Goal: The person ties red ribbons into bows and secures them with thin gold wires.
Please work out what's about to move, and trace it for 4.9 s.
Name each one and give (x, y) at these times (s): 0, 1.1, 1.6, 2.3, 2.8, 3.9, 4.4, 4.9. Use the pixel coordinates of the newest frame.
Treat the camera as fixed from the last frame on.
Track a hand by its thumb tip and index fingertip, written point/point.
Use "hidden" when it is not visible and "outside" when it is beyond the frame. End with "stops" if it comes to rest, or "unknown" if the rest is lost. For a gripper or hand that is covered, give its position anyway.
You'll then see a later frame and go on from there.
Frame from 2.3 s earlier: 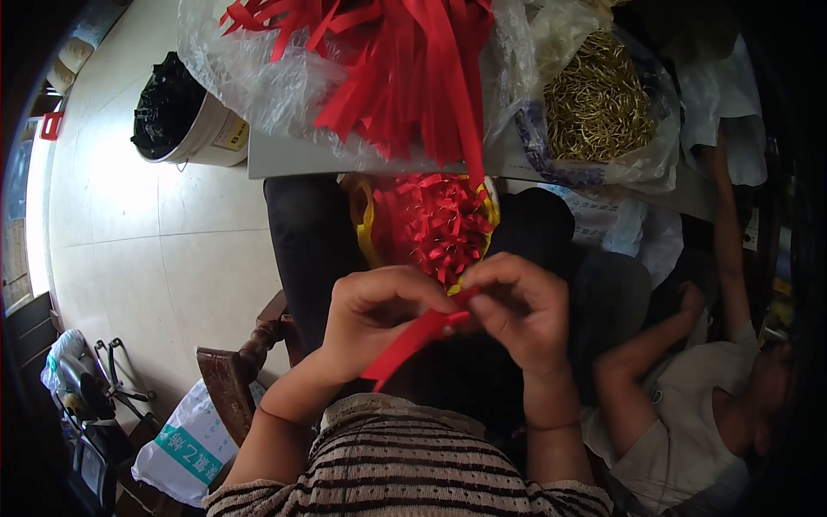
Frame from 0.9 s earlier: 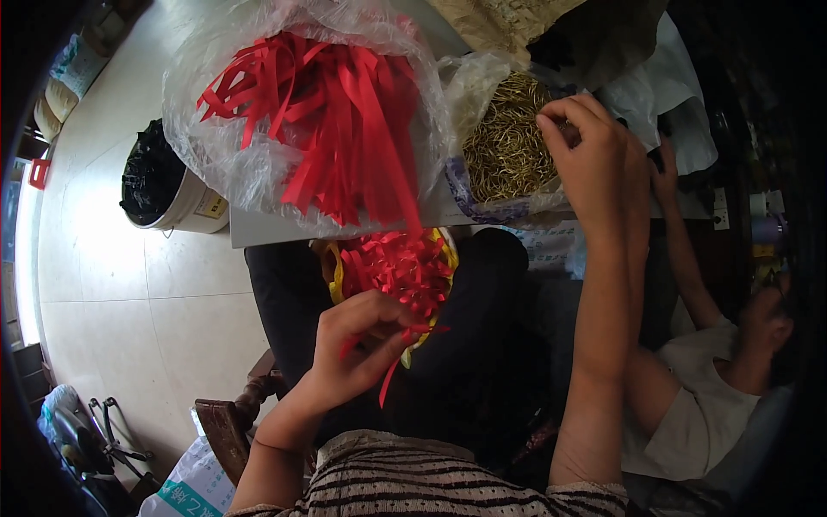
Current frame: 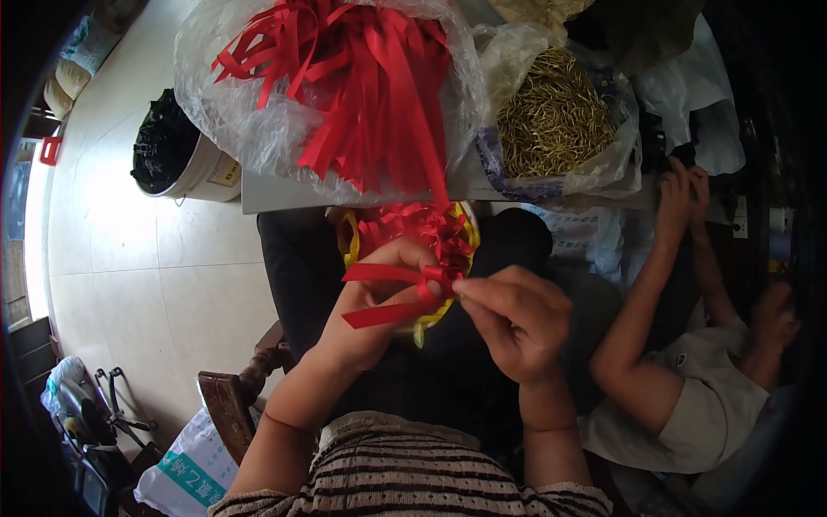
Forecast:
red ribbon: (429, 282) (442, 338) (445, 321) (470, 302) (450, 324) (459, 339) (455, 310) (439, 307)
gold wire ring: (455, 284) (454, 317) (463, 288) (458, 301) (455, 310) hidden hidden hidden
left hand: (436, 286)/(432, 274) (444, 352)/(444, 325) (442, 322)/(438, 309) (443, 321)/(451, 303) (437, 325)/(432, 317) (429, 338)/(413, 345) (451, 331)/(456, 308) (449, 315)/(447, 301)
right hand: (462, 303)/(461, 288) (451, 337)/(466, 328) (460, 312)/(475, 306) (496, 322)/(471, 281) (466, 310)/(475, 308) (481, 328)/(488, 333) (458, 318)/(467, 319) (454, 328)/(455, 329)

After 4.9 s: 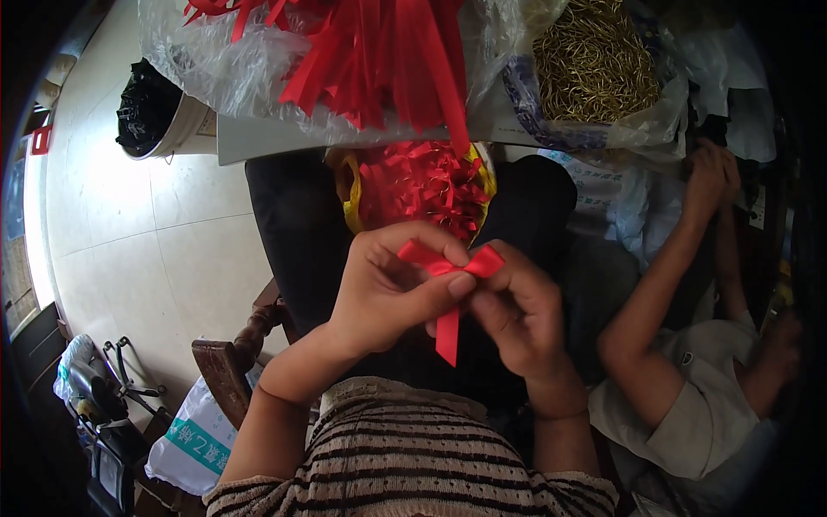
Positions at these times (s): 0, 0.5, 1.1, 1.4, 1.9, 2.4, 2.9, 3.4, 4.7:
red ribbon: (452, 270) (463, 318) (460, 319) (484, 276) hidden hidden hidden hidden hidden
red ribbon: hidden hidden hidden hidden hidden (371, 181) (401, 272) (439, 267) (440, 244)
left hand: (465, 281)/(463, 263) (469, 331)/(457, 321) (442, 313)/(427, 326) (359, 269)/(365, 258) (327, 240)/(337, 232) (345, 229)/(345, 221) (407, 224)/(411, 233) (435, 262)/(445, 254) (424, 278)/(435, 237)
right hand: (470, 297)/(470, 297) (485, 310)/(496, 304) (470, 308)/(485, 316) (491, 268)/(496, 270) (382, 205)/(387, 202) (372, 202)/(377, 205) (412, 280)/(404, 270) (444, 251)/(453, 244) (448, 267)/(467, 241)

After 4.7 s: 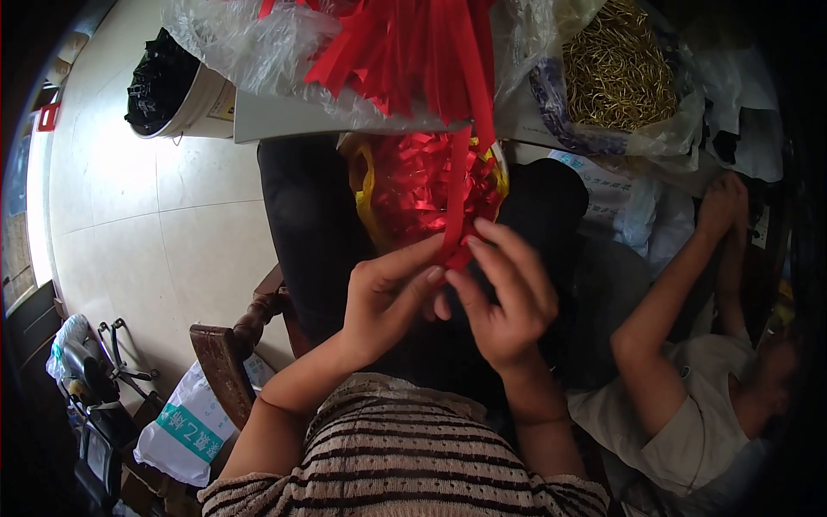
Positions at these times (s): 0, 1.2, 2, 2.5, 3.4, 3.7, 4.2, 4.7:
red ribbon: (456, 239) (439, 334) (429, 307) (427, 303) (469, 261) (531, 230) (481, 209) (480, 227)
gold wire ring: hidden hidden hidden hidden (676, 65) (588, 179) (529, 245) (494, 245)
left hand: (437, 273)/(450, 231) (445, 319)/(448, 313) (449, 313)/(455, 287) (439, 290)/(442, 279) (476, 263)/(475, 245) (542, 236)/(540, 213) (485, 211)/(485, 188) (479, 246)/(485, 223)
right hand: (463, 263)/(484, 237) (463, 302)/(457, 293) (471, 289)/(473, 278) (624, 91)/(625, 82) (677, 64)/(670, 71) (616, 162)/(601, 164) (547, 271)/(548, 261) (519, 240)/(527, 208)

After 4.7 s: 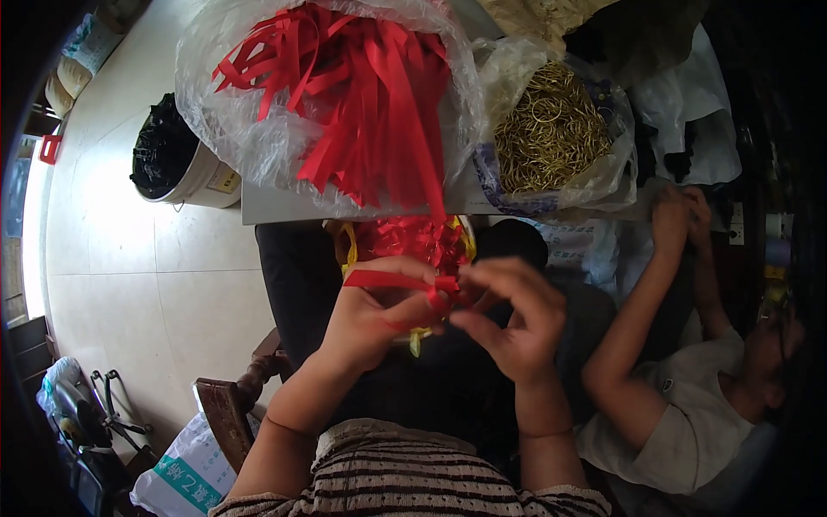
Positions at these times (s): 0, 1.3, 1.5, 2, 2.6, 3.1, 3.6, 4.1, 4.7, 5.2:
red ribbon: (437, 287) (431, 319) (444, 326) (443, 352) (478, 408) (474, 311) (472, 314) (472, 304) stops
gold wire ring: (448, 300) hidden hidden hidden (479, 339) hidden hidden hidden hidden hidden
left hand: (437, 301)/(442, 284) (423, 328)/(413, 315) (428, 329)/(421, 303) (443, 354)/(432, 329) (457, 381)/(468, 372) (462, 320)/(464, 304) (457, 312)/(455, 316) (453, 302)/(454, 302) (450, 304)/(448, 303) (453, 317)/(452, 306)
right hand: (466, 294)/(471, 269) (463, 334)/(479, 330) (480, 334)/(491, 330) (457, 349)/(460, 319) (483, 308)/(486, 304) (468, 318)/(485, 304) (483, 309)/(489, 306) (490, 295)/(490, 293) (491, 293)/(489, 292) (488, 302)/(489, 296)

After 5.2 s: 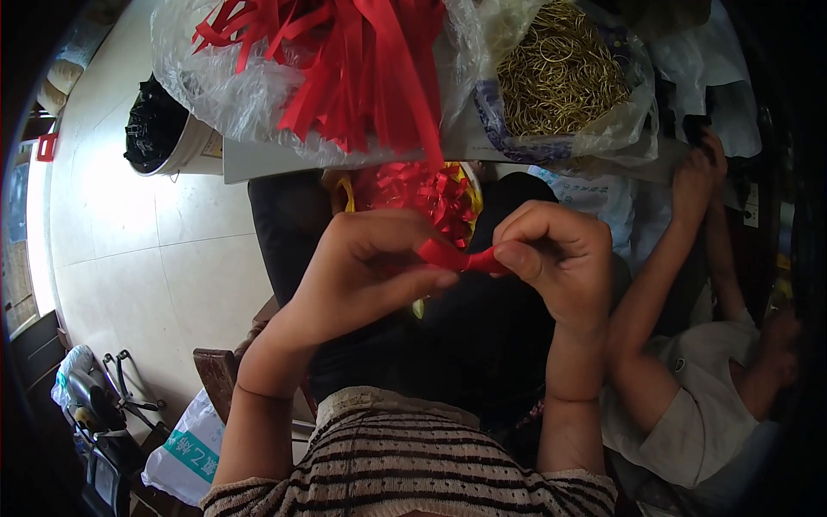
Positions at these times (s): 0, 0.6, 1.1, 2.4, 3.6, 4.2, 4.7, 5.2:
red ribbon: (465, 260) (459, 280) (463, 272) (447, 269) (448, 303) (420, 280) (428, 275) (451, 297)
left hand: (449, 276)/(449, 263) (437, 292)/(448, 277) (442, 291)/(445, 273) (447, 299)/(438, 283) (427, 321)/(428, 303) (411, 303)/(405, 286) (422, 282)/(411, 279) (422, 304)/(407, 304)
right hand: (489, 259)/(491, 252) (490, 266)/(490, 274) (486, 258)/(483, 272) (465, 267)/(478, 274) (461, 298)/(467, 302) (433, 282)/(447, 280) (447, 273)/(463, 268) (470, 299)/(482, 292)

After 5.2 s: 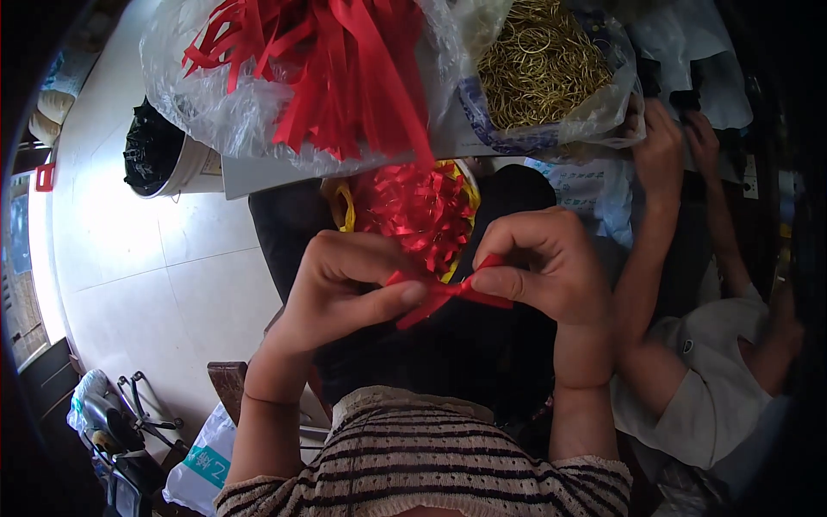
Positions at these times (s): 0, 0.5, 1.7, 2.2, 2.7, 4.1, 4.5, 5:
red ribbon: (452, 290) (423, 266) (448, 289) (455, 297) hidden hidden hidden hidden
red ribbon: hidden hidden hidden hidden hidden (440, 294) (516, 256) (523, 229)
left hand: (424, 299)/(410, 300) (439, 270)/(439, 256) (427, 272)/(411, 290) (378, 257)/(388, 246) (320, 250)/(332, 249) (393, 203)/(417, 198) (501, 244)/(518, 239) (485, 252)/(498, 248)
right hand: (470, 290)/(482, 283) (451, 274)/(447, 283) (460, 276)/(468, 276) (459, 288)/(468, 291) (412, 198)/(412, 197) (481, 319)/(485, 307) (537, 245)/(547, 238) (546, 221)/(559, 214)

